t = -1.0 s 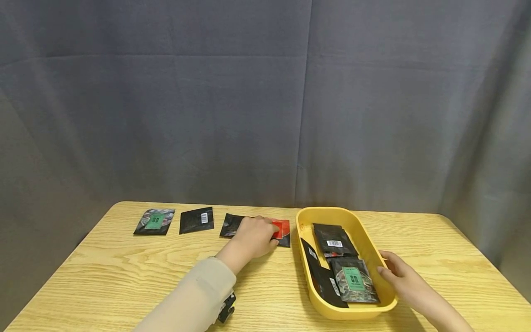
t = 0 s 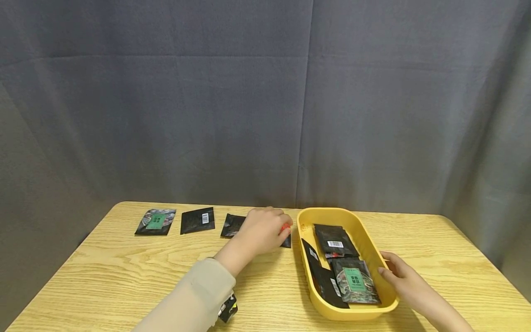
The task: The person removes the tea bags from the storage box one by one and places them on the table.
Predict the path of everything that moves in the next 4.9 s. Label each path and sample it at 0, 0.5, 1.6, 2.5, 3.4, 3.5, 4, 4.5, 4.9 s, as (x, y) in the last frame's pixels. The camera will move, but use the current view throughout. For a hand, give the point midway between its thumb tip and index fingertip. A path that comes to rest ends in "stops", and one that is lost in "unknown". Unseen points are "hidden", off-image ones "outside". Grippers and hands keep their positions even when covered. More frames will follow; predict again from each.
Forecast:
green-label tea bag: (329, 286) (329, 286) (334, 290) (340, 281) (343, 269) (336, 263) (303, 259) (284, 256) (260, 262)
left hand: (291, 223) (317, 240) (333, 277) (338, 267) (337, 258) (331, 250) (296, 246) (272, 249) (251, 255)

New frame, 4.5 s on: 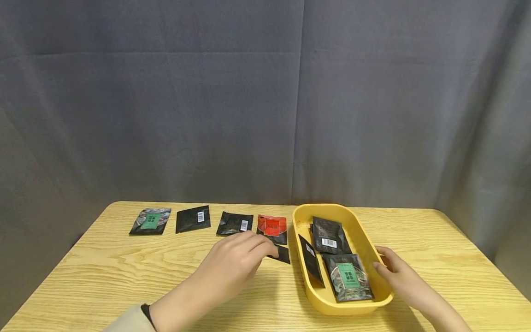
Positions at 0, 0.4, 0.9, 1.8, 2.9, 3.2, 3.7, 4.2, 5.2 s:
green-label tea bag: (278, 254) (254, 260) (229, 261) (175, 249) (145, 249) (142, 253) (134, 254) stops
left hand: (267, 246) (246, 253) (224, 253) (180, 240) (152, 253) (152, 256) (170, 248) (205, 243) (276, 248)

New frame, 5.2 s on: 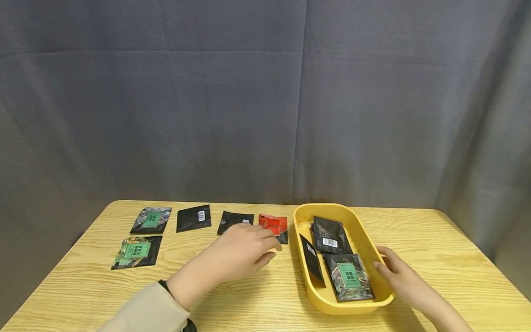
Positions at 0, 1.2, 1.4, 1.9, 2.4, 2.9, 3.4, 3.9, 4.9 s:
orange-label tea bag: (312, 259) (312, 259) (321, 275) (326, 273) (327, 264) (328, 255) (329, 246) (306, 229) (240, 236)
left hand: (277, 248) (323, 261) (322, 263) (321, 265) (319, 256) (325, 249) (323, 235) (301, 221) (240, 229)

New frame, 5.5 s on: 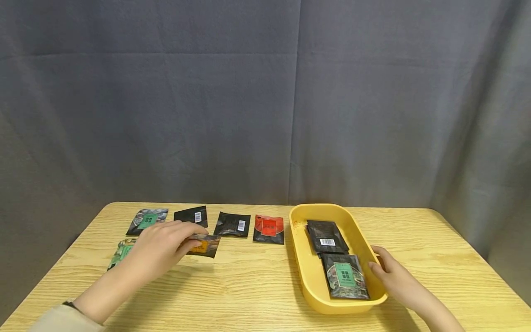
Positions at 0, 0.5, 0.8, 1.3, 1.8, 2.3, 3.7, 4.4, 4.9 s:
orange-label tea bag: (202, 245) (187, 255) (182, 253) stops
left hand: (209, 235) (200, 237) (195, 234) (195, 234) (193, 234) (197, 230) (268, 238) (311, 247) (333, 263)

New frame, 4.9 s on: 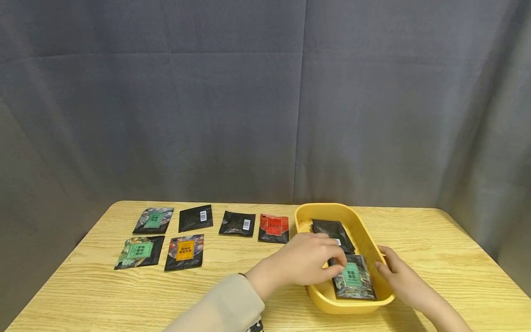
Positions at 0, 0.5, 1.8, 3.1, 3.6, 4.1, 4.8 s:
green-label tea bag: (353, 277) (357, 278) (355, 280) (358, 265) (346, 251) (321, 237) (286, 240)
left hand: (339, 263) (355, 271) (355, 271) (357, 251) (346, 237) (320, 224) (289, 228)

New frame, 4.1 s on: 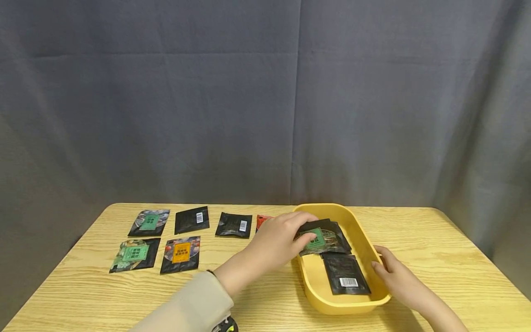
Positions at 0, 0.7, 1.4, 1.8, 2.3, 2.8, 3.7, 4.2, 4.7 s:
green-label tea bag: (317, 238) (283, 241) (246, 251) (225, 248) (221, 251) (220, 253) (224, 262) stops
left hand: (317, 225) (285, 228) (252, 237) (235, 233) (230, 234) (228, 237) (237, 231) (255, 231) (278, 232)

